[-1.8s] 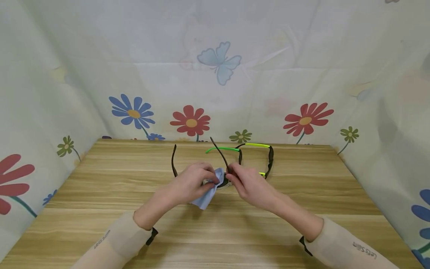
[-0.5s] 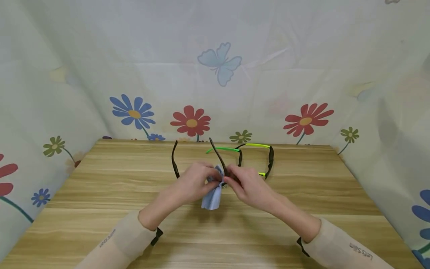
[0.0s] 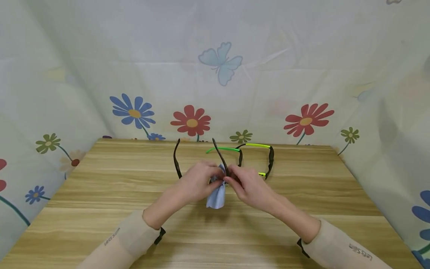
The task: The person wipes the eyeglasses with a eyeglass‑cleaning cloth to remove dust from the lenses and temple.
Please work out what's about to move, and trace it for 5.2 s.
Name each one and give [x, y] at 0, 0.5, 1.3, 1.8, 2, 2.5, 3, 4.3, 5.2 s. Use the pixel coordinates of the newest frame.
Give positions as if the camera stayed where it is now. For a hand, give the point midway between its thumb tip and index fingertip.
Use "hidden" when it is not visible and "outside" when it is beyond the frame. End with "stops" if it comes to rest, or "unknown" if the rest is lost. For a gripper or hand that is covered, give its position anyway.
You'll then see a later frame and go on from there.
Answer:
clear-framed sunglasses with black temples: [207, 177] [208, 176] [207, 175] [211, 176] [216, 175] [216, 176] [216, 176] [217, 176] [219, 177]
light blue cleaning cloth: [217, 190] [213, 188] [216, 189] [214, 188] [210, 184] [202, 185] [202, 186] [207, 187] [205, 188]
left hand: [227, 180] [224, 179] [226, 179] [221, 178] [216, 173] [207, 175] [207, 177] [214, 178] [212, 178]
right hand: [228, 178] [229, 178] [228, 177] [231, 179] [236, 178] [238, 175] stops

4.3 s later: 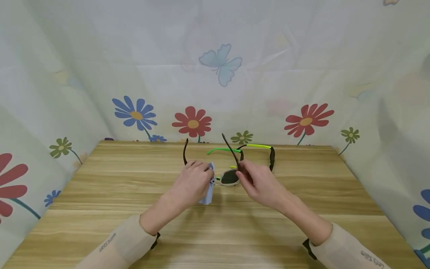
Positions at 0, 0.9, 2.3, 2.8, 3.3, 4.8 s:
clear-framed sunglasses with black temples: [218, 176] [220, 177] [220, 177] [224, 179] [229, 180] [237, 190]
light blue cleaning cloth: [208, 187] [206, 188] [210, 191] [210, 192] [207, 189] [219, 210]
left hand: [215, 178] [213, 178] [216, 181] [214, 184] [211, 186] [221, 200]
right hand: [239, 174] [240, 174] [240, 173] [244, 170] [250, 169] [247, 165]

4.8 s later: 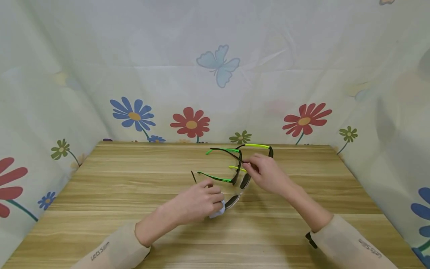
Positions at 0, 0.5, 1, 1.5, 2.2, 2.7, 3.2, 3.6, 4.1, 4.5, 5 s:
clear-framed sunglasses with black temples: [236, 191] [232, 193] [232, 197] [231, 202] stops
light blue cleaning cloth: [218, 211] [218, 219] [222, 224] [224, 230] [222, 232] [223, 233] [219, 232] [214, 232] [209, 229] [203, 227] [199, 224]
left hand: [220, 201] [221, 211] [225, 221] [226, 227] [225, 229] [227, 229] [221, 228] [216, 228] [212, 226] [208, 223] [202, 218]
right hand: [245, 165] [238, 176] [238, 199] [238, 204] stops

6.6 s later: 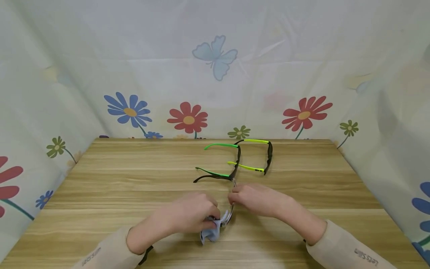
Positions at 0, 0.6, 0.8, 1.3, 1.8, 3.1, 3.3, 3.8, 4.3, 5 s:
clear-framed sunglasses with black temples: [230, 201] [230, 201] [230, 201] [232, 200] [232, 200] [239, 204] [236, 206] [232, 211] [226, 214] [226, 216]
light blue cleaning cloth: [212, 229] [216, 231] [214, 231] [204, 227] [202, 227] [186, 199] [195, 193] [206, 191] [216, 194] [216, 196]
left hand: [218, 222] [221, 223] [218, 223] [210, 219] [209, 217] [193, 194] [201, 187] [213, 184] [221, 187] [222, 187]
right hand: [237, 201] [237, 201] [237, 201] [237, 202] [239, 200] [248, 203] [245, 205] [240, 209] [234, 211] [235, 211]

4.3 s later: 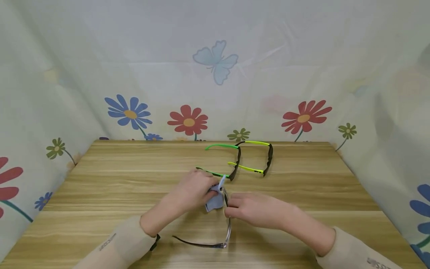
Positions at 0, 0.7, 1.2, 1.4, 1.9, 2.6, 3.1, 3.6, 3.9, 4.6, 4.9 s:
clear-framed sunglasses with black temples: [226, 217] [226, 218] [229, 216] [230, 214] [236, 210] [234, 210] [230, 214] [226, 215] [225, 215] [228, 214] [230, 212]
light blue cleaning cloth: [216, 197] [216, 198] [211, 196] [207, 195] [197, 194] [197, 187] [217, 186] [222, 183] [222, 184] [217, 189] [211, 189]
left hand: [221, 189] [222, 189] [216, 189] [212, 188] [199, 187] [203, 186] [221, 188] [224, 187] [224, 188] [221, 186] [216, 186]
right hand: [234, 214] [235, 213] [238, 211] [239, 209] [247, 204] [245, 205] [240, 209] [235, 211] [234, 211] [236, 208] [238, 206]

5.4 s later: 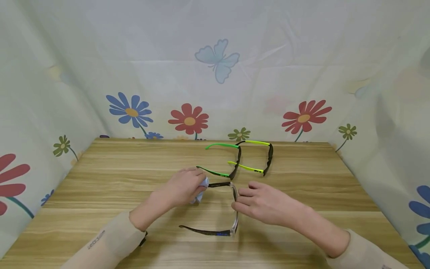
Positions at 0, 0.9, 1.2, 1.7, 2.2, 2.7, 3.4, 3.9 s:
clear-framed sunglasses with black temples: [233, 208] [234, 187] [227, 179] [216, 173] [208, 167] [201, 165] [197, 162] [197, 161]
light blue cleaning cloth: [202, 190] [169, 195] [162, 204] [166, 216] [174, 217] [168, 212] stops
left hand: [209, 184] [179, 187] [174, 198] [179, 210] [187, 211] [180, 205] [177, 203] [177, 201]
right hand: [241, 202] [243, 185] [234, 180] [225, 175] [215, 170] [209, 167] [204, 165] [208, 163]

